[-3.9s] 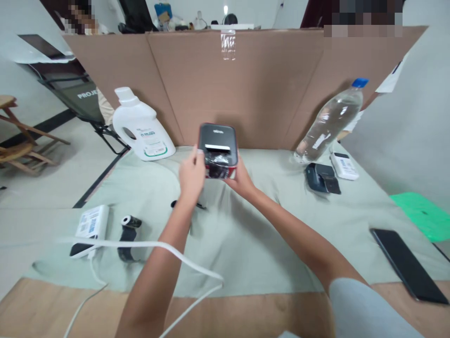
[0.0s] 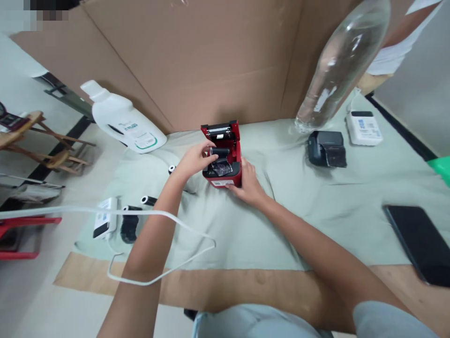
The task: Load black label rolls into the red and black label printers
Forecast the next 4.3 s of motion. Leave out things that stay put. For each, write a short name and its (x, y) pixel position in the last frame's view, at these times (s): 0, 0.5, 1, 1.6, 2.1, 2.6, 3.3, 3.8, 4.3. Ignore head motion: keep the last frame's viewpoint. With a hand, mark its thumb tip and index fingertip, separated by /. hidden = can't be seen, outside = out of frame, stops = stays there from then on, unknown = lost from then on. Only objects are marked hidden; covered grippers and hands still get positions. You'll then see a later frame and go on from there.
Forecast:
red label printer: (224, 161) (223, 160) (224, 161) (225, 161) (224, 162) (225, 163) (216, 157) (132, 149) (142, 159)
left hand: (217, 157)/(217, 151) (220, 155)/(222, 150) (222, 158)/(224, 153) (222, 167)/(225, 166) (209, 159)/(210, 150) (210, 160)/(209, 151) (200, 158)/(202, 146) (114, 149)/(117, 145) (121, 157)/(117, 150)
right hand: (224, 185)/(237, 154) (224, 185)/(238, 154) (225, 185)/(239, 154) (237, 132)/(239, 124) (236, 157)/(241, 138) (235, 158)/(237, 139) (221, 177)/(222, 149) (125, 163)/(141, 144) (147, 160)/(158, 149)

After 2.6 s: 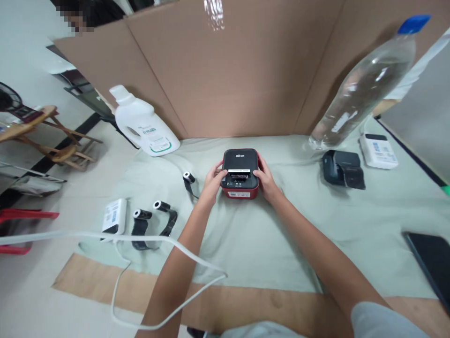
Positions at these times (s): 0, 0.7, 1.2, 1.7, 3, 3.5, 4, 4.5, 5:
red label printer: (240, 174) (234, 167) (150, 153) (156, 162) stops
small black label printer: (342, 169) (342, 169) (342, 169) (342, 169) (234, 176) (236, 174) (239, 184) (241, 191) (241, 191)
left hand: (227, 170)/(225, 160) (219, 167)/(221, 156) (132, 151)/(135, 147) (137, 159)/(133, 152) (265, 250)/(272, 228) (222, 180)/(221, 167) (228, 184)/(230, 176) (229, 194)/(229, 183) (229, 194)/(229, 184)
right hand: (253, 169)/(254, 151) (239, 188)/(242, 160) (143, 166)/(159, 148) (164, 164)/(174, 154) (223, 173)/(236, 159) (248, 166)/(245, 156) (246, 181)/(244, 164) (243, 201)/(249, 169) (243, 202)/(250, 168)

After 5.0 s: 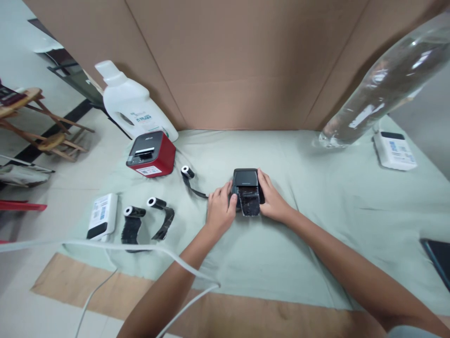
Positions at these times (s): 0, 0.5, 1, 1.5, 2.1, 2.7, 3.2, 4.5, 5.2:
small black label printer: (247, 191) (246, 191) (246, 185) (243, 187) (239, 185) (239, 188) (242, 195) (244, 193) (245, 193)
black label roll with wide tail: (134, 217) (134, 217) (134, 217) (134, 217) (134, 217) (133, 221) (208, 184) (250, 207) hidden
black label roll with crumpled tail: hidden hidden (247, 185) (248, 182) (206, 186) (169, 189) stops
left hand: (233, 194)/(232, 182) (235, 195)/(232, 179) (236, 194)/(233, 180) (236, 194)/(233, 180) (237, 195)/(234, 179) (239, 193)/(233, 178) (237, 195)/(234, 183) (237, 204)/(247, 200) (237, 205)/(247, 200)
right hand: (247, 202)/(257, 166) (261, 183)/(253, 170) (256, 163)/(257, 167) (251, 181)/(250, 174) (163, 186)/(161, 179) (109, 211)/(118, 208) (209, 174)/(214, 168) (248, 181)/(246, 177) (244, 180)/(246, 168)

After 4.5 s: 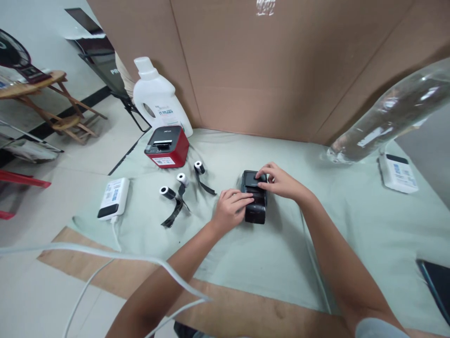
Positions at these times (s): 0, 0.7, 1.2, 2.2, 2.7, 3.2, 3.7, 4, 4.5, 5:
red label printer: (167, 147) (167, 147) (167, 147) (167, 147) (167, 147) (167, 147) (168, 148) (166, 146) (230, 142) (259, 171)
small black label printer: (255, 192) (255, 193) (253, 195) (292, 178) (352, 188) (359, 189) stops
left hand: (244, 203)/(254, 201) (244, 204)/(254, 200) (245, 205)/(254, 203) (257, 218)/(264, 208) (259, 221)/(265, 206) (258, 219)/(262, 217) (142, 149)/(146, 147) (149, 147)/(150, 144) (210, 149)/(211, 143) (246, 177)/(245, 172)
right hand: (258, 183)/(256, 179) (253, 181)/(256, 171) (241, 186)/(255, 173) (283, 175)/(299, 157) (344, 177)/(364, 170) (262, 178)/(267, 167) (172, 163)/(183, 152) (166, 161)/(176, 144) (224, 165)/(247, 130) (254, 190)/(271, 164)

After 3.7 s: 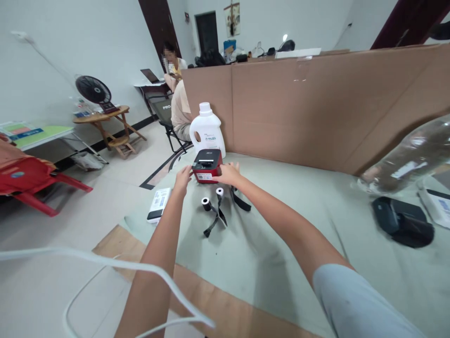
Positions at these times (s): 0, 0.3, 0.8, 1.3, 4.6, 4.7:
red label printer: (207, 166) (206, 164) (270, 165) (294, 193) (294, 187) (294, 187)
left hand: (190, 165)/(192, 164) (195, 164)/(193, 162) (257, 169)/(253, 165) (283, 197)/(279, 192) unknown
right hand: (211, 179)/(219, 171) (206, 177)/(214, 164) (263, 183)/(283, 157) (290, 210)/(305, 188) (237, 187)/(235, 184) (241, 185)/(239, 180)

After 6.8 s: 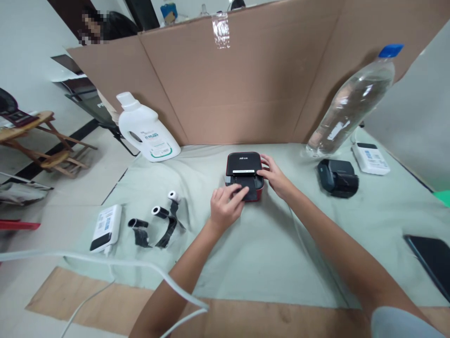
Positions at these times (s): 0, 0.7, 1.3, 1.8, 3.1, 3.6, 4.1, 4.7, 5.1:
red label printer: (245, 176) (246, 175) (246, 173) (245, 178) (243, 176) (158, 163) (161, 170) stops
small black label printer: (338, 178) (338, 178) (338, 178) (338, 178) (338, 178) (338, 178) (338, 178) (328, 177) (240, 182)
black label roll with smooth tail: (247, 187) (246, 174) (244, 170) (246, 180) hidden hidden hidden hidden hidden
left hand: (240, 197)/(247, 187) (233, 181)/(229, 163) (245, 174)/(240, 160) (241, 183)/(239, 180) (229, 173)/(232, 173) (144, 162)/(145, 164) (142, 163)/(140, 157) (260, 250)/(264, 226) (262, 251)/(265, 227)
right hand: (258, 173)/(256, 155) (263, 183)/(263, 165) (257, 146)/(258, 135) (260, 153)/(257, 154) (246, 196)/(252, 166) unknown

